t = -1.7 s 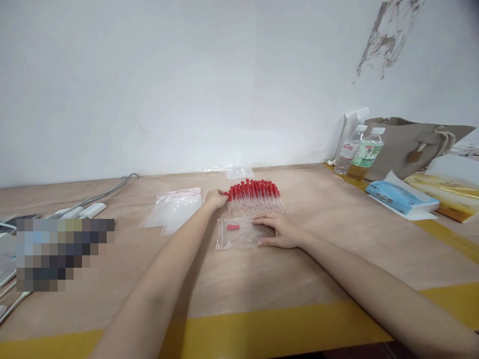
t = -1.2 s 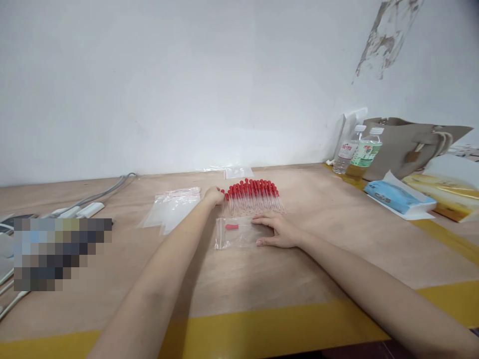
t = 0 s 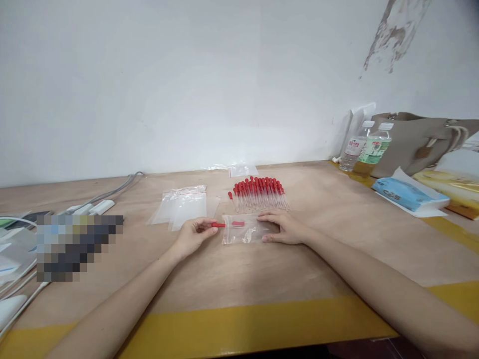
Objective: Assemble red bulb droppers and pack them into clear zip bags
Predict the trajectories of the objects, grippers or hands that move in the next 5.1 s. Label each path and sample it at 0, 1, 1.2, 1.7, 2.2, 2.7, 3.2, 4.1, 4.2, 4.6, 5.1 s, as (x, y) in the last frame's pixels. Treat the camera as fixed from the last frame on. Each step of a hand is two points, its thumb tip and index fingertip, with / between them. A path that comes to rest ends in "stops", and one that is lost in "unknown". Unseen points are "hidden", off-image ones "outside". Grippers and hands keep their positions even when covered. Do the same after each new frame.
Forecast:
red bulb dropper: (227, 226) (244, 228) (244, 228) (244, 228) (244, 228) (244, 228) (244, 228) hidden hidden hidden hidden
red bulb dropper: (232, 200) (232, 200) (231, 199) (212, 201) (194, 215) (215, 227) (224, 234) (242, 230) stops
red bulb dropper: hidden hidden hidden hidden hidden hidden hidden hidden hidden (236, 196) (224, 192)
left hand: (219, 230)/(218, 224) (220, 208)/(219, 204) (232, 198)/(227, 193) (213, 199)/(210, 190) (195, 212)/(188, 203) (216, 228)/(208, 223) (225, 236)/(223, 234) (224, 227)/(224, 227) (218, 220)/(218, 218) (239, 196)/(232, 191) (228, 193)/(220, 184)

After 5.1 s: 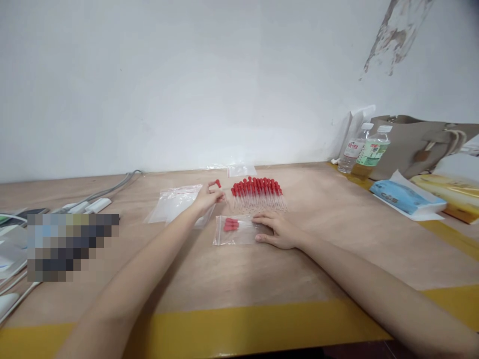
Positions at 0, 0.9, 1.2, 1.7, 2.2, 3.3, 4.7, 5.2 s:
red bulb dropper: (222, 192) (211, 228) (213, 230) (220, 234) (233, 233) (240, 234) stops
red bulb dropper: hidden hidden hidden hidden hidden (234, 197) (209, 232) (219, 240)
left hand: (226, 193)/(218, 184) (211, 230)/(205, 219) (213, 233)/(209, 229) (208, 235)/(215, 223) (226, 233)/(220, 224) (237, 190)/(233, 191) (201, 229)/(194, 227) (208, 242)/(203, 239)

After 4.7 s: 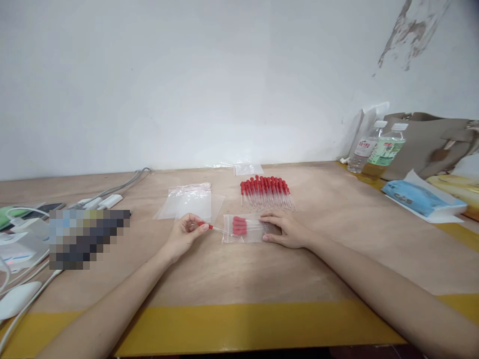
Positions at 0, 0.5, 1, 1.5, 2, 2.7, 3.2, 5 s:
clear zip bag: (247, 228) (247, 227) (247, 227) (246, 226) (244, 228) (243, 228) (243, 230) (218, 198)
red bulb dropper: (217, 228) (227, 236) (237, 234) (242, 233) (242, 236) (245, 238) (245, 241) hidden
left hand: (210, 225)/(203, 223) (216, 238)/(211, 235) (228, 241)/(223, 235) (229, 232)/(228, 231) (223, 228)/(220, 234) (225, 234)/(222, 240) (225, 231)/(220, 218) unknown
right hand: (265, 239)/(259, 221) (265, 240)/(259, 221) (265, 240)/(259, 222) (263, 241)/(258, 221) (262, 240)/(259, 224) (268, 230)/(261, 227) (269, 230)/(260, 231) (262, 229)/(261, 232)

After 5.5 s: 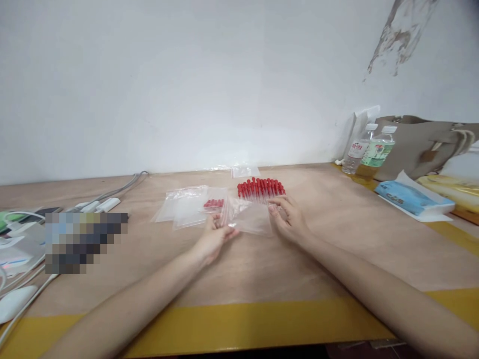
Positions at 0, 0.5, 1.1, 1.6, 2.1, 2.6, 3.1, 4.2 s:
clear zip bag: (248, 215) (252, 234) (255, 231) (254, 227) (254, 226) (254, 225) (255, 230) (250, 232)
red bulb dropper: hidden hidden hidden hidden (240, 191) (214, 213) (242, 232) (240, 235)
left hand: (233, 227)/(222, 216) (232, 232)/(233, 229) (242, 242)/(252, 232) (234, 199)/(234, 197) (244, 186)/(236, 183) (210, 206)/(204, 202) (239, 236)/(233, 230) (233, 236)/(232, 235)
right hand: (270, 210)/(266, 203) (256, 240)/(253, 226) (261, 241)/(254, 219) (262, 234)/(255, 217) (261, 233)/(256, 216) (261, 233)/(256, 217) (256, 239)/(251, 220) (269, 245)/(259, 222)

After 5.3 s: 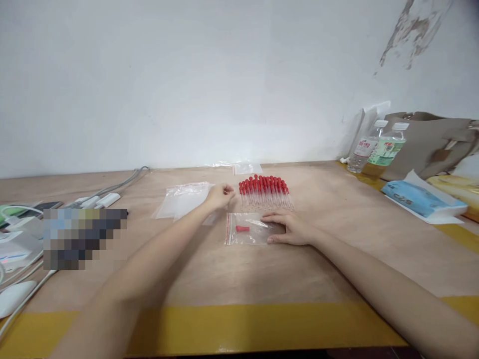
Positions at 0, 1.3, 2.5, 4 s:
red bulb dropper: (241, 193) (224, 196) (239, 223) (247, 226)
red bulb dropper: hidden (239, 196) (239, 196) (235, 187)
left hand: (236, 194)/(233, 193) (221, 179)/(218, 182) (231, 225)/(229, 221) (238, 184)/(236, 178)

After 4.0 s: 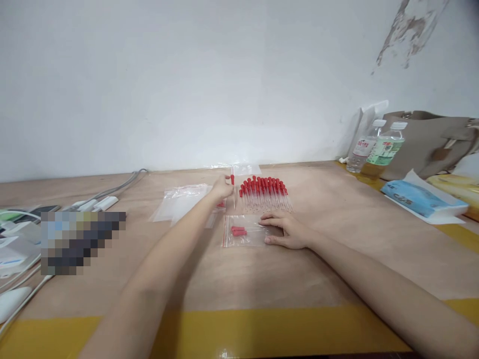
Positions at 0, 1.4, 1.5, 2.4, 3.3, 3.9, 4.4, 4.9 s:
red bulb dropper: (234, 188) (232, 224) (232, 224) (243, 229) (242, 227) stops
red bulb dropper: hidden hidden hidden hidden hidden (242, 195) (225, 205) (202, 218)
left hand: (236, 185)/(234, 179) (226, 225)/(225, 215) (226, 225)/(226, 213) (230, 225)/(227, 229) (223, 223)/(217, 225) (249, 200)/(245, 195) unknown

